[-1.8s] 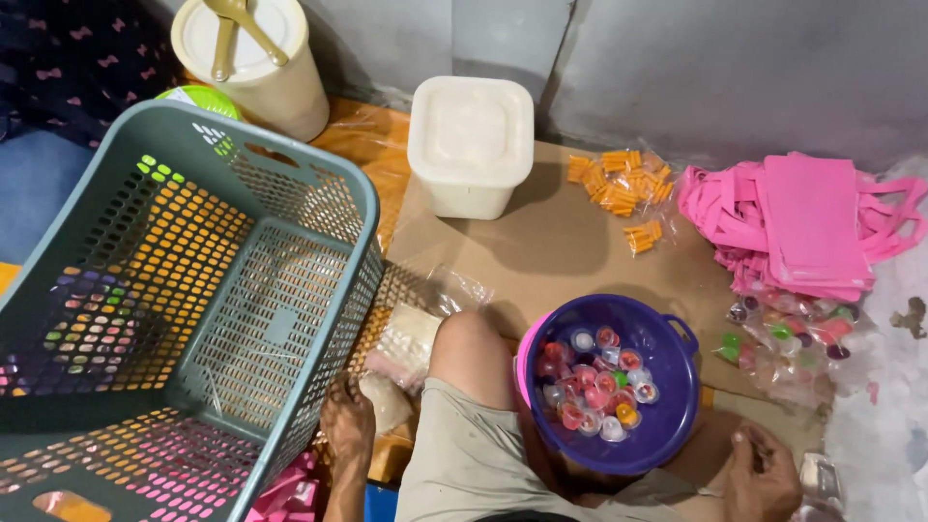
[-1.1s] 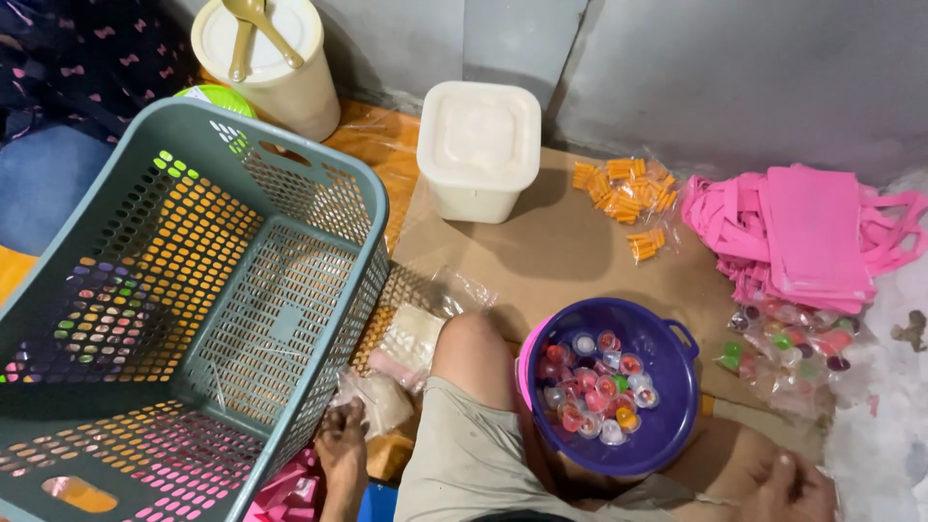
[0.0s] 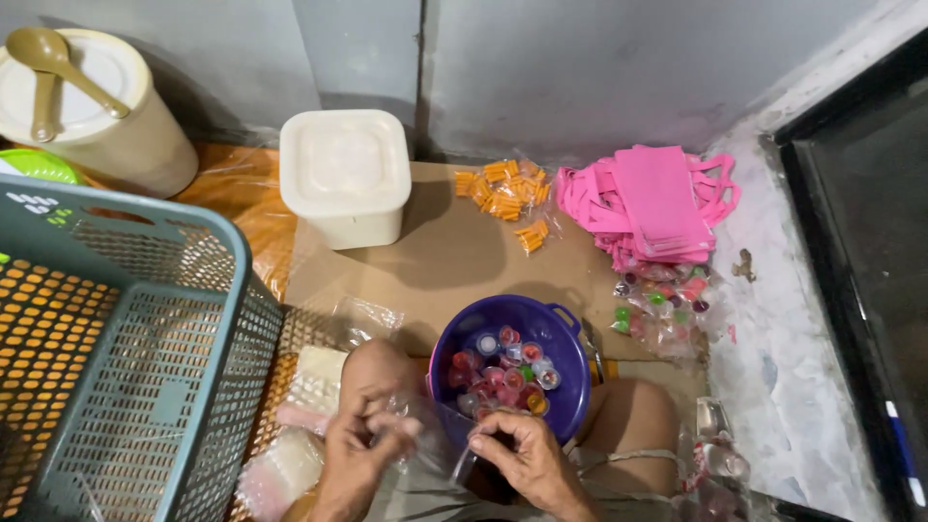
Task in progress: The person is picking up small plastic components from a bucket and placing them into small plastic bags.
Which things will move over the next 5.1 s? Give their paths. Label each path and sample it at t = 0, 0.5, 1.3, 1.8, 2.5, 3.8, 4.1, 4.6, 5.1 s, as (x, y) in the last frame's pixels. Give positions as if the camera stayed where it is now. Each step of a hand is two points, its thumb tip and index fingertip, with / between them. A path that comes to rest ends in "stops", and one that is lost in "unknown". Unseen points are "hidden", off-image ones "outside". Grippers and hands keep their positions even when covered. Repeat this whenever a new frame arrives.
small clear plastic bag: (432, 439) (439, 422) (429, 390) (426, 383) (440, 390) (430, 376) (436, 374) (441, 383) (448, 393)
red jelly cup: hidden hidden hidden (485, 386) (468, 391) (430, 363) (433, 361) (456, 372) (452, 383)
left hand: (414, 429)/(398, 386) (449, 434)/(440, 416) (440, 384)/(434, 383) (456, 386)/(457, 382) (484, 415)/(466, 366) (425, 375)/(427, 356) (433, 372)/(428, 350) (457, 387)/(448, 354) (464, 396)/(466, 362)
right hand: (472, 437)/(471, 446) (483, 402)/(479, 408) (506, 377)/(520, 348) (508, 413)/(496, 398) (474, 403)/(485, 395) (489, 346)/(502, 339) (501, 359)/(496, 343) (474, 395)/(466, 383) (479, 407)/(461, 387)

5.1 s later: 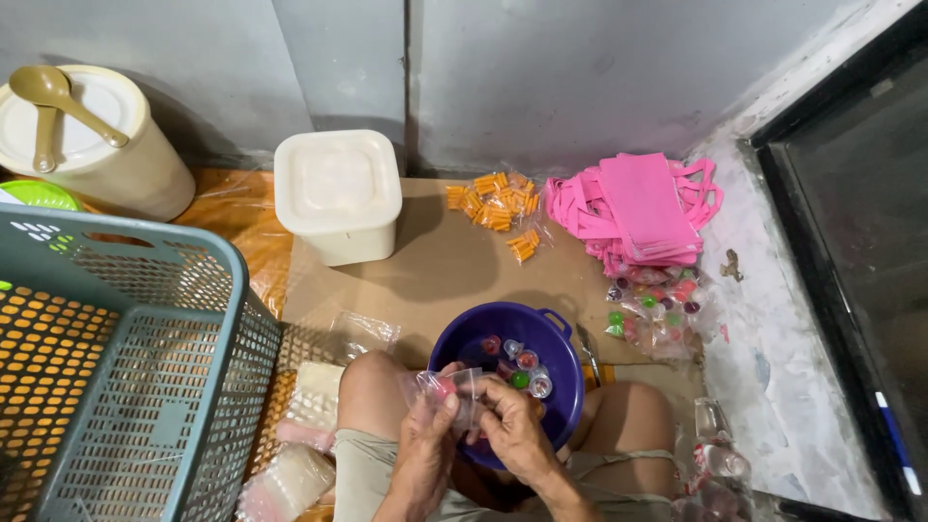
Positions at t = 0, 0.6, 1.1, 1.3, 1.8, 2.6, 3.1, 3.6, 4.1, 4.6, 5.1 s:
small clear plastic bag: (441, 397) (440, 398) (430, 396) (436, 403) (436, 397) (427, 396) (433, 394) (437, 398) (432, 397) (418, 397) (419, 392)
green jelly cup: (519, 380) (519, 380) (519, 380) (519, 380) (519, 380) (504, 387) (494, 393) (464, 398) (444, 386) (415, 388) (416, 384)
red jelly cup: (444, 387) (438, 382) (407, 380) (416, 384) (410, 386) (399, 385) (404, 385) (414, 387) (409, 387) (387, 389) (389, 387)
clear jelly cup: hidden (454, 411) (445, 386) (442, 386) (436, 386) (426, 388) (430, 389) (424, 399) (417, 410) hidden hidden
left hand: (455, 398)/(458, 367) (439, 398)/(427, 370) (431, 397)/(418, 363) (439, 405)/(428, 370) (430, 406)/(411, 366) (412, 395)/(402, 364) (440, 397)/(403, 364) (449, 402)/(410, 365) (445, 402)/(404, 364) (418, 397)/(389, 369) (416, 391)/(393, 370)
right hand: (472, 410)/(453, 390) (472, 407)/(449, 387) (459, 407)/(448, 397) (460, 417)/(442, 397) (462, 417)/(451, 427) (528, 381)/(521, 392) (482, 406)/(482, 383) (462, 407)/(461, 391) (464, 396)/(456, 385) (494, 360)/(493, 346) (498, 364)/(491, 364)

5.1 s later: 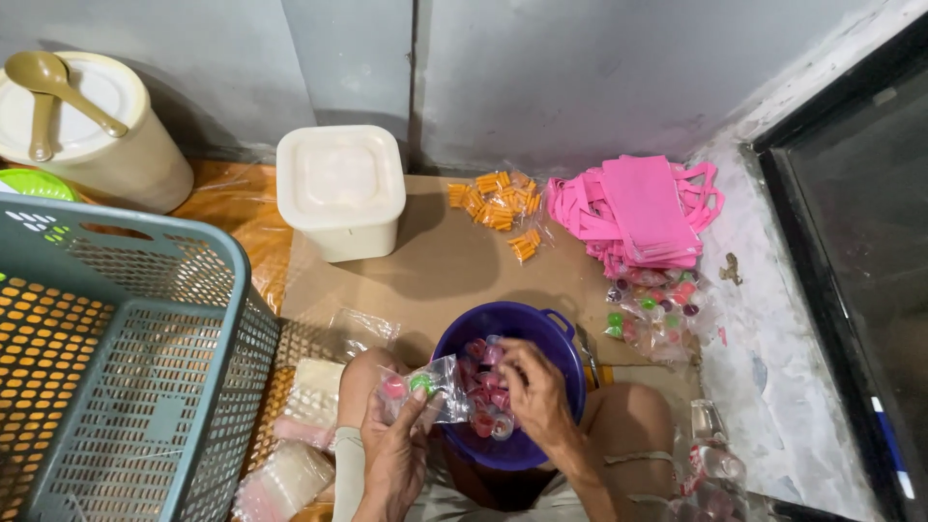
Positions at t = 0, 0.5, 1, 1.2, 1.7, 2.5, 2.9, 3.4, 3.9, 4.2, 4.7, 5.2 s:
small clear plastic bag: (425, 393) (429, 392) (433, 396) (436, 394) (463, 415) (475, 424) (476, 426) (479, 424) (479, 419) (479, 430) stops
green jelly cup: (422, 384) (434, 386) (439, 387) (442, 387) (459, 409) (469, 421) (473, 425) (473, 428) (475, 434) (477, 438) (479, 445) (485, 447)
red jelly cup: (394, 387) (405, 386) (410, 385) (412, 386) (444, 433) (471, 449) (475, 452) (476, 451) hidden hidden hidden hidden
red jelly cup: hidden (461, 398) (449, 409) (453, 412) (484, 418) (490, 419) (493, 424) (495, 424) (498, 432) (502, 441) (499, 447) (508, 449)
left hand: (422, 391)/(399, 370) (438, 393)/(407, 362) (431, 395)/(408, 363) (448, 403)/(415, 364) (446, 422)/(440, 376) (462, 398)/(469, 405) (467, 401)/(474, 410) (467, 401)/(473, 410) (485, 410)/(473, 393) (466, 411)/(450, 395) (462, 417)/(451, 409) (481, 422)/(483, 426)
right hand: (504, 365)/(497, 366) (479, 405)/(471, 403) (462, 410)/(452, 405) (466, 405)/(457, 412) (488, 394)/(494, 379) (499, 393)/(514, 386) (494, 396)/(506, 387) (503, 396)/(520, 385) (509, 404)/(527, 401) (514, 410)/(531, 411) (494, 418)/(516, 401) (515, 417)/(532, 409)

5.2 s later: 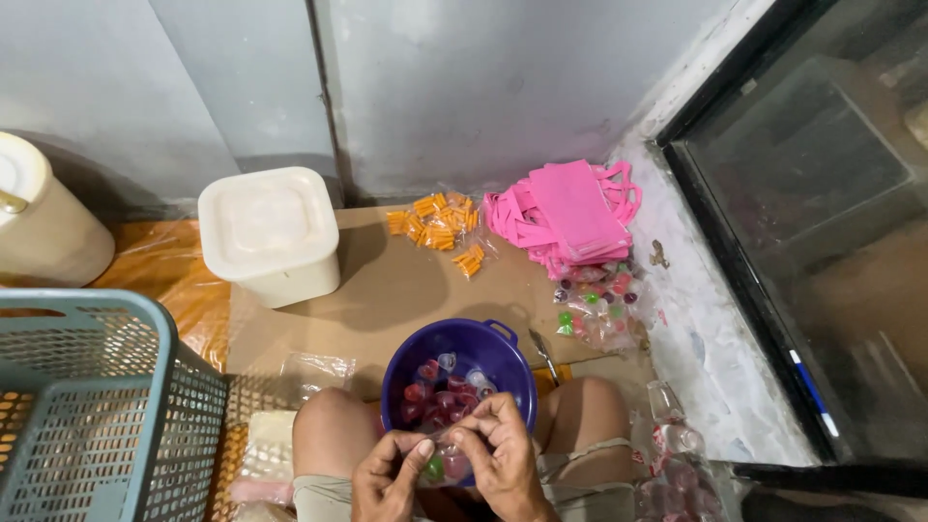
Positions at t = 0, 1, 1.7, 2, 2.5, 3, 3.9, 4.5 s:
small clear plastic bag: (445, 457) (470, 466) (607, 323) stops
small clear plastic bag: hidden hidden hidden hidden hidden hidden (401, 483) (370, 460)
green jelly cup: (432, 467) (470, 469) (610, 312) hidden hidden hidden hidden hidden
red jelly cup: (455, 464) (490, 458) (626, 318) hidden hidden hidden hidden hidden
left hand: (429, 443)/(433, 447) (455, 435)/(467, 430) (343, 428)/(372, 411) (232, 487)/(240, 489) outside outside outside/(377, 455) (384, 451)/(377, 457)
right hand: (458, 431)/(473, 420) (503, 420)/(502, 438) (614, 354)/(617, 326) (612, 384)/(623, 370) (594, 391)/(603, 383) (592, 392)/(595, 384) (436, 469)/(444, 445) (480, 395)/(477, 388)

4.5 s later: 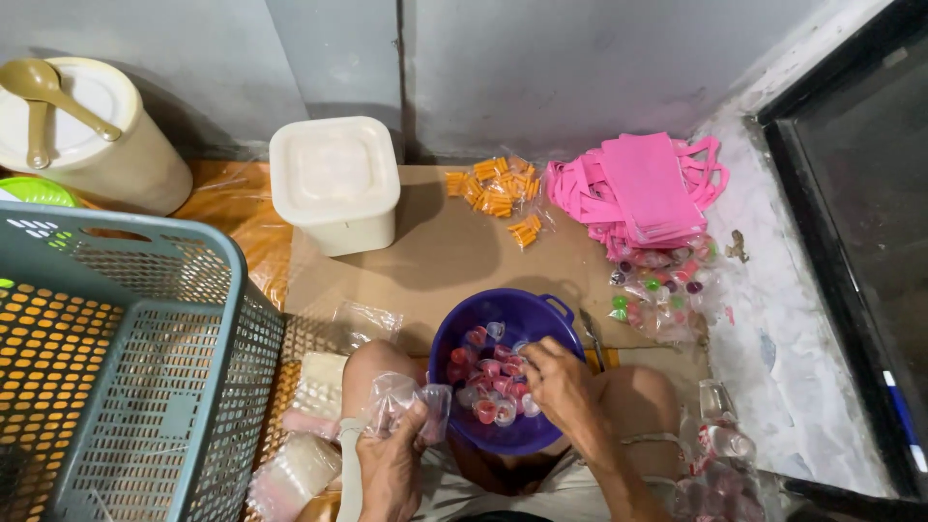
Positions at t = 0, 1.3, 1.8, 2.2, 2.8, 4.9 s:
small clear plastic bag: (410, 409) (436, 384) (425, 376) (422, 369) (441, 374) (432, 378)
red jelly cup: hidden (443, 391) (433, 376) (434, 365) (453, 371) (404, 374)
clear jelly cup: hidden hidden hidden (503, 352) (476, 379) (432, 372)
left hand: (425, 403)/(417, 408) (432, 392)/(448, 385) (445, 389)/(430, 356) (435, 379)/(407, 409) (459, 383)/(452, 363) (433, 389)/(412, 363)
right hand: (524, 363)/(521, 355) (469, 401)/(457, 392) (531, 348)/(522, 341) (502, 361)/(500, 345) (475, 391)/(485, 373) (508, 358)/(513, 359)

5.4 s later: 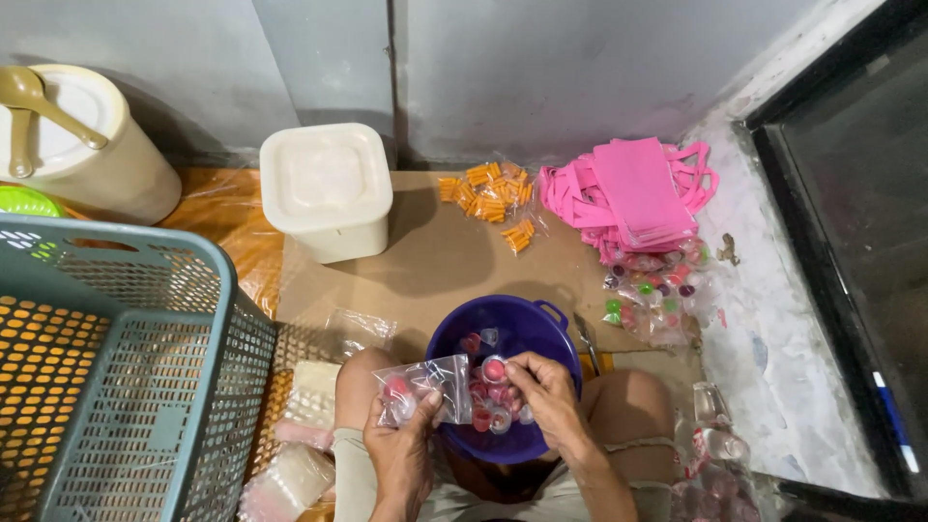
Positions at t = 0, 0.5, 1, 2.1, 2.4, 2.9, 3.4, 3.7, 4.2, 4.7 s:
white jelly cup: hidden hidden hidden (469, 407) (462, 405) (433, 393) (422, 390) stops
red jelly cup: (494, 370) (481, 390) hidden hidden hidden hidden hidden hidden hidden hidden
red jelly cup: hidden hidden hidden hidden hidden hidden hidden hidden (486, 369) (471, 390)
left hand: (437, 396)/(409, 380) (437, 398)/(410, 380) (423, 394)/(401, 381) (447, 408)/(422, 393) (453, 415)/(421, 391) (436, 402)/(414, 381) (423, 398)/(402, 379) (422, 396)/(403, 381) (430, 397)/(402, 381) (440, 403)/(407, 386)
right hand: (507, 369)/(501, 376) (494, 387)/(489, 394) (507, 396)/(498, 401) (486, 409)/(483, 398) (469, 417)/(478, 403) (479, 394)/(463, 379) (495, 407)/(472, 389) (501, 381)/(485, 368) (494, 370)/(490, 364) (477, 389)/(477, 382)

